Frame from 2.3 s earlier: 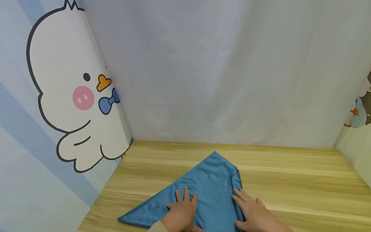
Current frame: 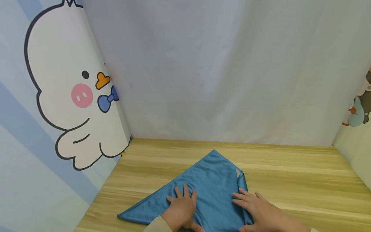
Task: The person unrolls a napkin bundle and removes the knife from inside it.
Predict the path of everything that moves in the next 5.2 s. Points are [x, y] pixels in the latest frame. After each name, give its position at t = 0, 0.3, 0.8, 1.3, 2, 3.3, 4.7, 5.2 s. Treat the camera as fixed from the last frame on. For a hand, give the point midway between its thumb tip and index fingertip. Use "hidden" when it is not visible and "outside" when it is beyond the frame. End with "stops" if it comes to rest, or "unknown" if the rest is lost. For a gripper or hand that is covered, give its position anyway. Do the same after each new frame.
silver table knife: [238, 174] [239, 174] [241, 174] [243, 175] [245, 176] [245, 175] [253, 182] [253, 183]
right hand: [230, 208] [233, 208] [235, 207] [237, 207] [240, 208] [238, 204] [244, 209] [245, 210]

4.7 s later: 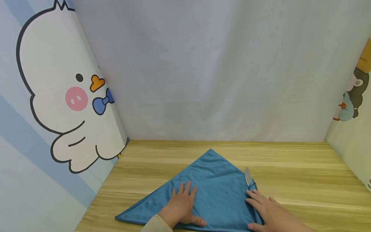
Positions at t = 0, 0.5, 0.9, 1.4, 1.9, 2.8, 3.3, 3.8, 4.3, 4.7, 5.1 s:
silver table knife: [248, 179] [248, 179] [249, 180] [250, 180] [251, 181] [254, 178] [258, 184] stops
right hand: [240, 206] [241, 206] [243, 206] [246, 206] [247, 205] [252, 204] [255, 203] [250, 206] stops

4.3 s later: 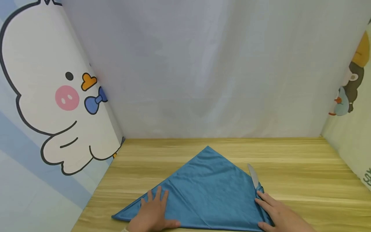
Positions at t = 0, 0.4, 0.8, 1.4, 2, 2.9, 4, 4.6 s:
silver table knife: [256, 182] [256, 182] [256, 182] [258, 183] [259, 182] [262, 182] [267, 185] [259, 187]
right hand: [248, 205] [248, 204] [249, 204] [250, 204] [255, 203] [260, 204] [264, 203] [255, 204]

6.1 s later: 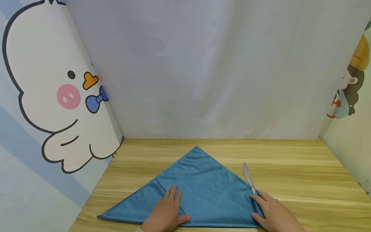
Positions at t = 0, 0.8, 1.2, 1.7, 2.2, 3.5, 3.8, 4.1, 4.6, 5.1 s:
silver table knife: [252, 185] [254, 185] [255, 185] [253, 184] [254, 184] [259, 186] stops
right hand: [244, 201] [247, 200] [249, 200] [252, 200] [254, 199] [259, 207] [257, 206] [257, 205] [256, 201] [259, 200]

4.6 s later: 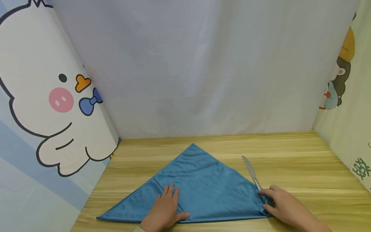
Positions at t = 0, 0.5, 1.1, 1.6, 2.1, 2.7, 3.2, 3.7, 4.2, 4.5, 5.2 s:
silver table knife: [255, 179] [256, 179] [259, 179] [262, 179] stops
right hand: [252, 195] [255, 193] [258, 194] [265, 190] [269, 193] [267, 197] [279, 199] [285, 202] [286, 204] [284, 199] [260, 186]

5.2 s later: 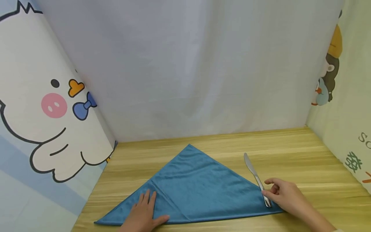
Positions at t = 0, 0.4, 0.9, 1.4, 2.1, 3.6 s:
silver table knife: [257, 179] [257, 179] [257, 175] [257, 174] [256, 174] [264, 162]
right hand: [255, 183] [254, 185] [254, 183] [255, 184] [257, 185] [261, 169]

